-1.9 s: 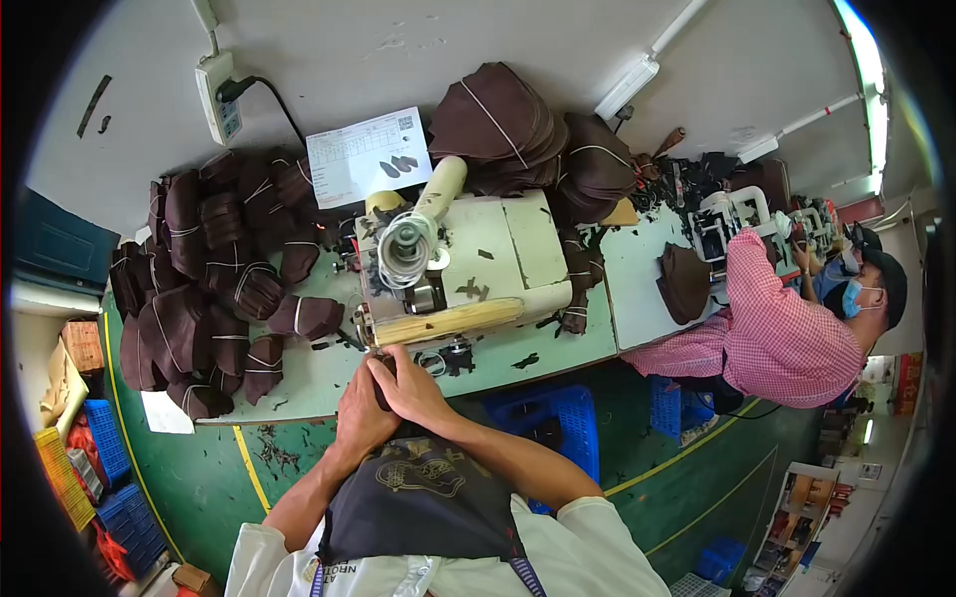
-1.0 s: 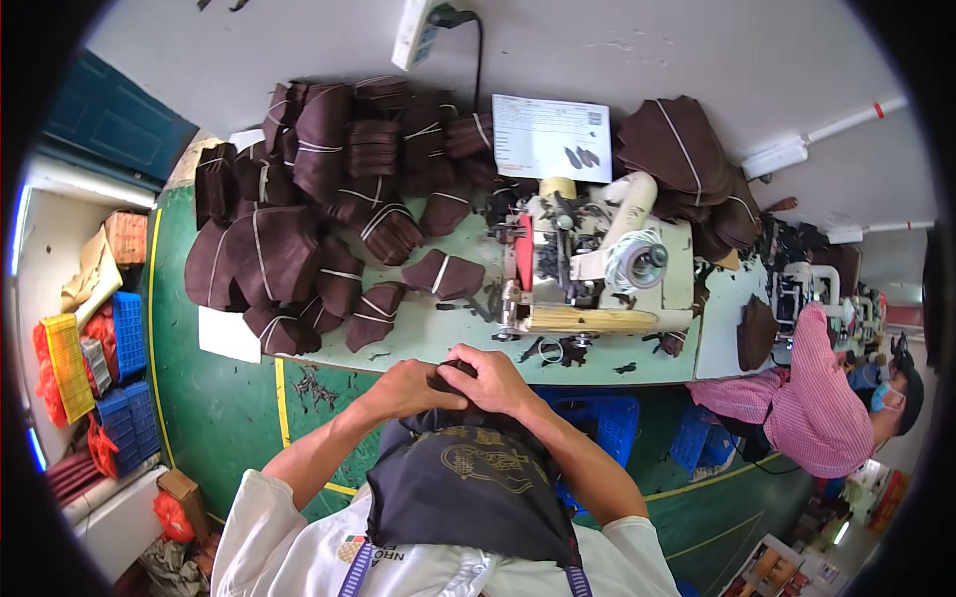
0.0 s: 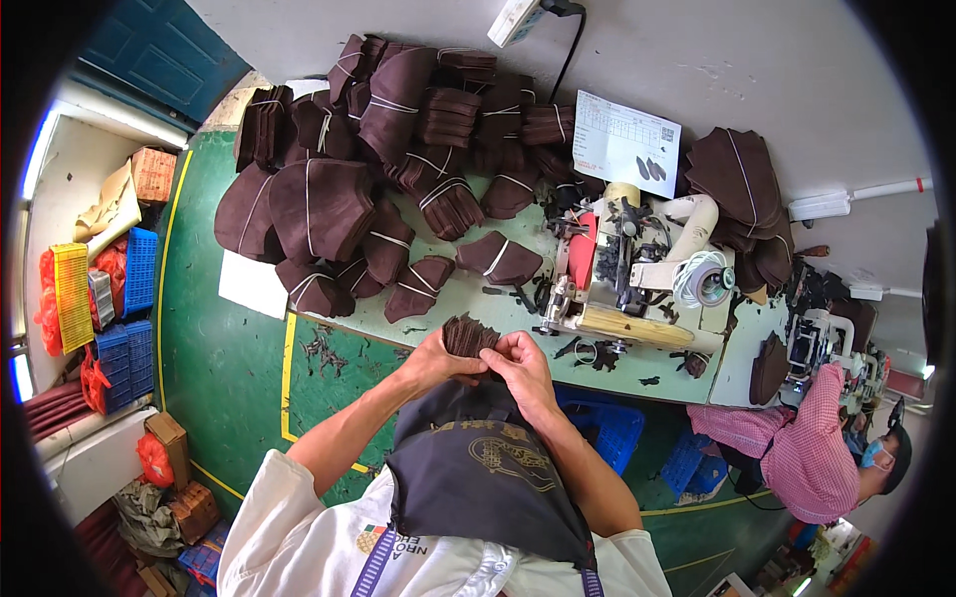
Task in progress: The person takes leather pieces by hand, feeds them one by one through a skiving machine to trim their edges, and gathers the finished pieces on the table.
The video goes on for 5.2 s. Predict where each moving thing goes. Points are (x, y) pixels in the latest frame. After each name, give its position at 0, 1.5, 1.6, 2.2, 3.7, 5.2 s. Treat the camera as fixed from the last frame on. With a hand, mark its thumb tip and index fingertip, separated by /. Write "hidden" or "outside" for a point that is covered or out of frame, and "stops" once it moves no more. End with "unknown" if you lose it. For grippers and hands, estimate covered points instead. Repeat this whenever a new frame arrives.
stack of small brown leather pieces: (469, 339) (458, 335) (458, 335) (397, 333) (459, 339) (406, 335)
left hand: (487, 364)/(487, 343) (470, 352)/(470, 336) (470, 351)/(471, 336) (418, 345)/(414, 332) (476, 358)/(479, 345) (426, 343)/(429, 337)
right hand: (485, 352)/(497, 346) (489, 339)/(489, 315) (486, 341)/(486, 317) (459, 316)/(461, 309) (481, 350)/(488, 337) (475, 326)/(480, 318)

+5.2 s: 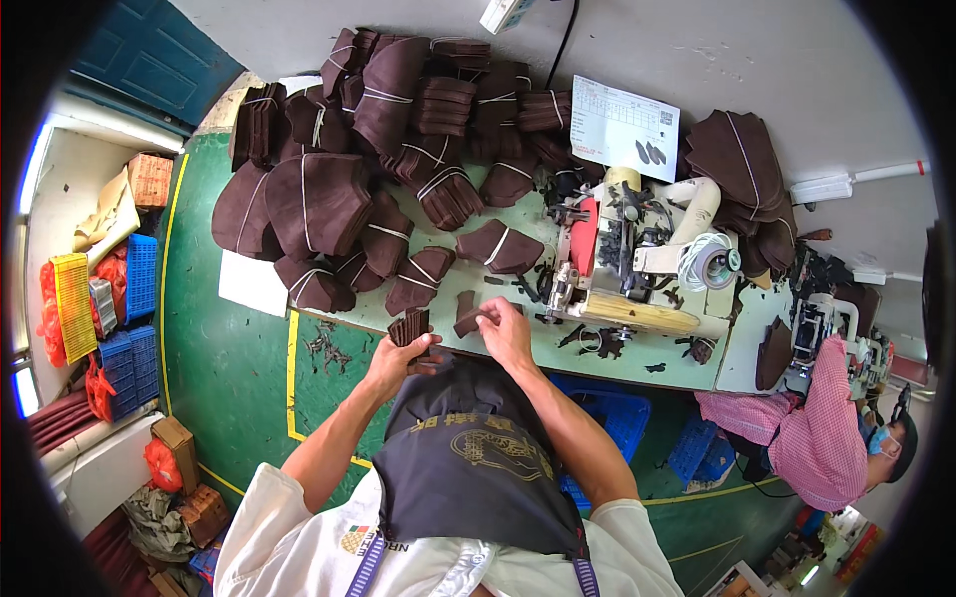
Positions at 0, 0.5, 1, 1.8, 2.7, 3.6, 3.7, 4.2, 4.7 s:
stack of small brown leather pieces: (408, 328) (436, 336) (442, 337) (439, 336) (416, 333) (479, 340) (476, 343) (507, 340) (542, 338)
left hand: (428, 336)/(430, 330) (464, 350)/(460, 338) (466, 348)/(469, 344) (457, 343)/(468, 341) (441, 348)/(436, 328) (490, 375)/(476, 312) (489, 372)/(478, 313) (508, 361)/(497, 342) (540, 336)/(544, 334)
right hand: (477, 317)/(482, 309) (449, 334)/(463, 330) (466, 339)/(471, 331) (495, 326)/(493, 298) (452, 315)/(461, 301) (476, 341)/(488, 338) (484, 340)/(496, 337) (516, 350)/(521, 346) (596, 362)/(605, 347)

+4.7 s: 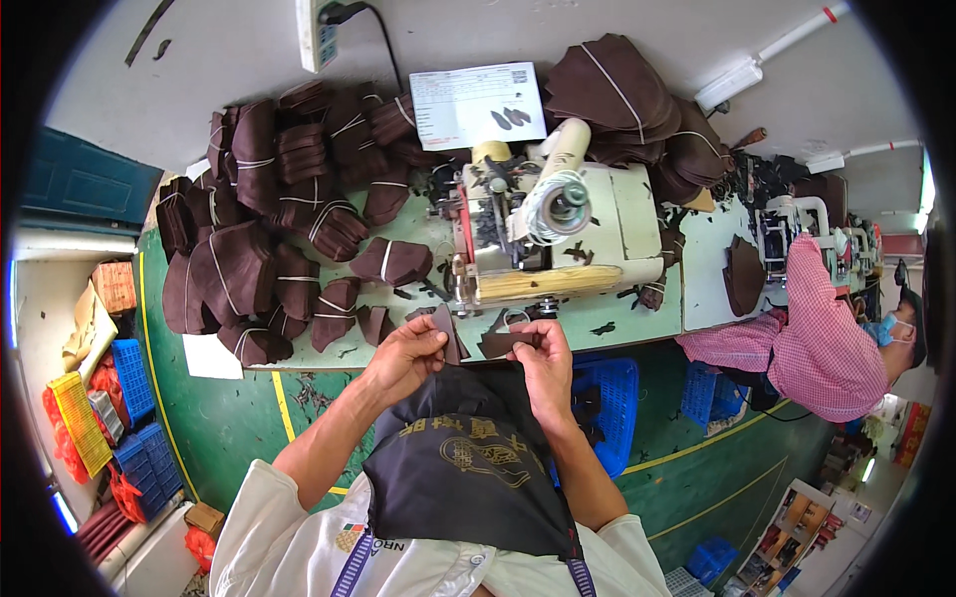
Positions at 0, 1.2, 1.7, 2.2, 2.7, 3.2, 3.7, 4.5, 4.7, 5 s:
stack of small brown leather pieces: (447, 334) (512, 367) (512, 346) (514, 355) (492, 284) (492, 276) (486, 275) (480, 278) (491, 276) (483, 279)
left hand: (444, 333)/(446, 330) (496, 380)/(503, 358) (503, 362)/(506, 347) (508, 363)/(509, 347) (478, 288)/(477, 286) (483, 269)/(477, 272) (474, 276)/(472, 277) stops
right hand: (513, 344)/(518, 326) (518, 376)/(512, 362) (520, 356)/(521, 342) (525, 355)/(523, 344) (532, 287)/(533, 278) (542, 269)/(540, 248) (580, 280)/(577, 268) (552, 278)/(546, 267) (544, 274)/(536, 262) (553, 278)/(548, 264)

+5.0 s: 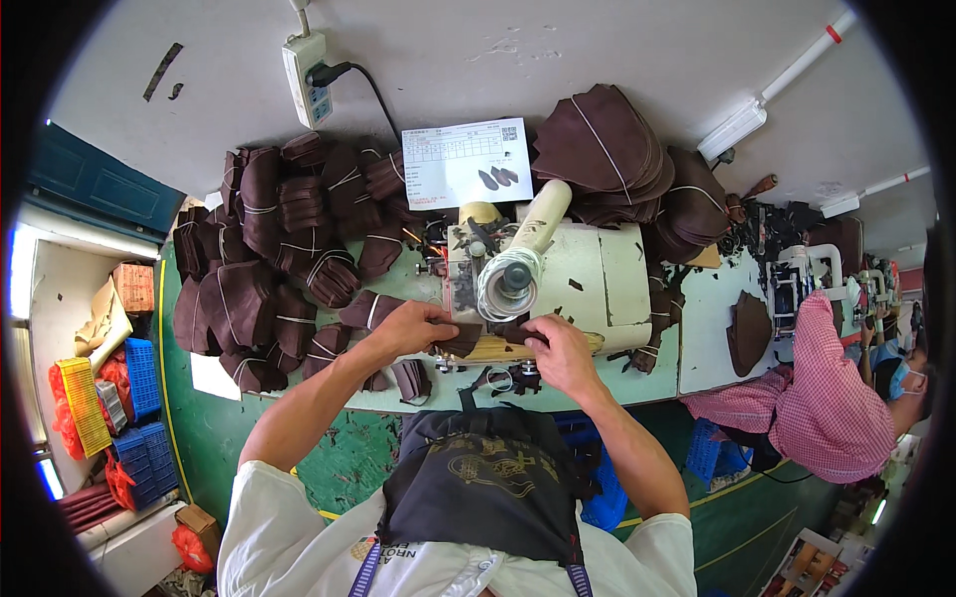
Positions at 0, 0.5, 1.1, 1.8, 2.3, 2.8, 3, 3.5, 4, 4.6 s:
stack of small brown leather pieces: (462, 339) (463, 338) (471, 335) (509, 331) (520, 350) (475, 351) (462, 345) stops
left hand: (456, 335)/(454, 334) (458, 331)/(453, 332) (464, 327)/(455, 323) (457, 324)/(457, 321) (498, 389)/(488, 352) (465, 357)/(477, 331) (460, 342)/(459, 340) (468, 334)/(463, 337) (474, 335)/(465, 337) (464, 332)/(461, 325)
right hand: (531, 342)/(527, 328) (531, 339)/(528, 319) (529, 343)/(521, 323) (531, 341)/(526, 325) (523, 362)/(521, 336) (480, 384)/(471, 387) (518, 345)/(518, 335) (519, 335)/(522, 323) (517, 338)/(518, 322) (525, 342)/(524, 324)

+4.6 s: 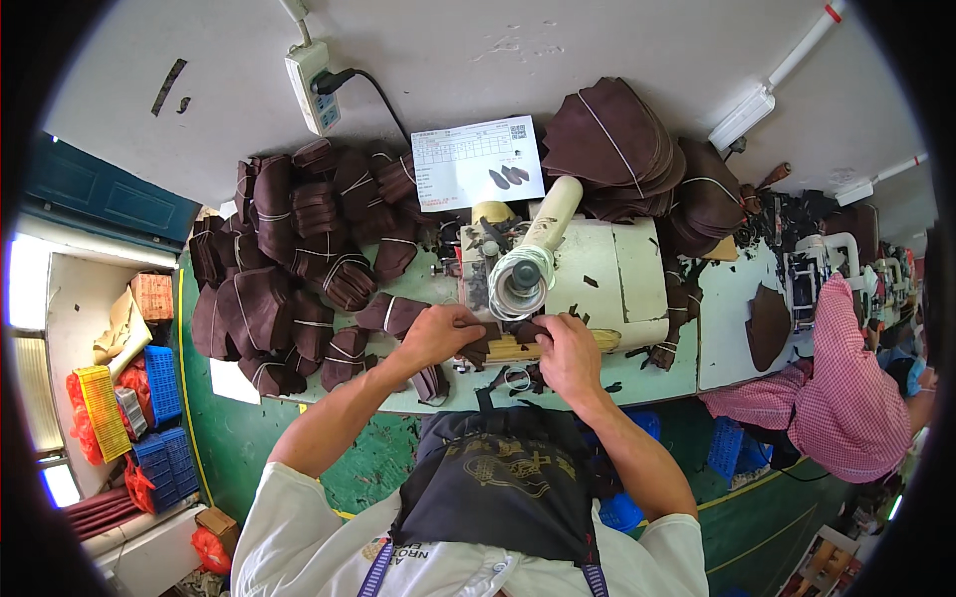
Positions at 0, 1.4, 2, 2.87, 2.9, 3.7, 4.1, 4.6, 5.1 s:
stack of small brown leather pieces: (481, 343) (503, 336) (516, 332) (571, 330) (572, 328) (603, 284) stops
left hand: (480, 331)/(477, 325) (492, 333)/(487, 332) (484, 333)/(484, 324) (442, 368)/(439, 366) (439, 371)/(437, 369) (428, 393)/(428, 391) (434, 389)/(435, 388) (413, 398)/(411, 395) (425, 399)/(412, 390)
right hand: (541, 340)/(540, 322) (533, 340)/(527, 321) (537, 344)/(532, 329) (576, 345)/(570, 338) (578, 343)/(572, 336) (585, 359)/(589, 357) (529, 364)/(540, 378) (536, 372)/(547, 378) (482, 409)/(492, 398)

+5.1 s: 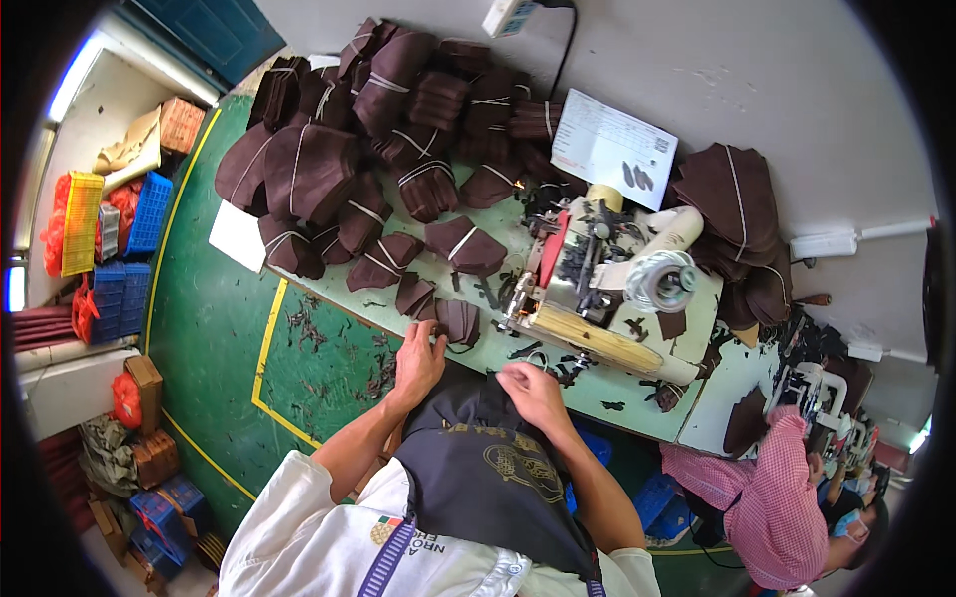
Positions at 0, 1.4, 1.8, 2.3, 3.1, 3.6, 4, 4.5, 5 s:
stack of small brown leather pieces: (457, 321) (472, 335) (461, 339) (492, 380) (497, 399) stops
left hand: (443, 340)/(433, 325) (449, 353)/(445, 348) (449, 355)/(452, 335) (474, 384)/(494, 356) (471, 402)/(497, 380) (475, 402)/(500, 381) stops
right hand: (501, 375)/(510, 367) (481, 354)/(490, 342) (462, 358)/(472, 341) (514, 393)/(523, 368) (553, 343)/(548, 340) (548, 347)/(556, 337) (548, 337)/(544, 336) (548, 359)/(544, 359) (547, 347)/(555, 341)

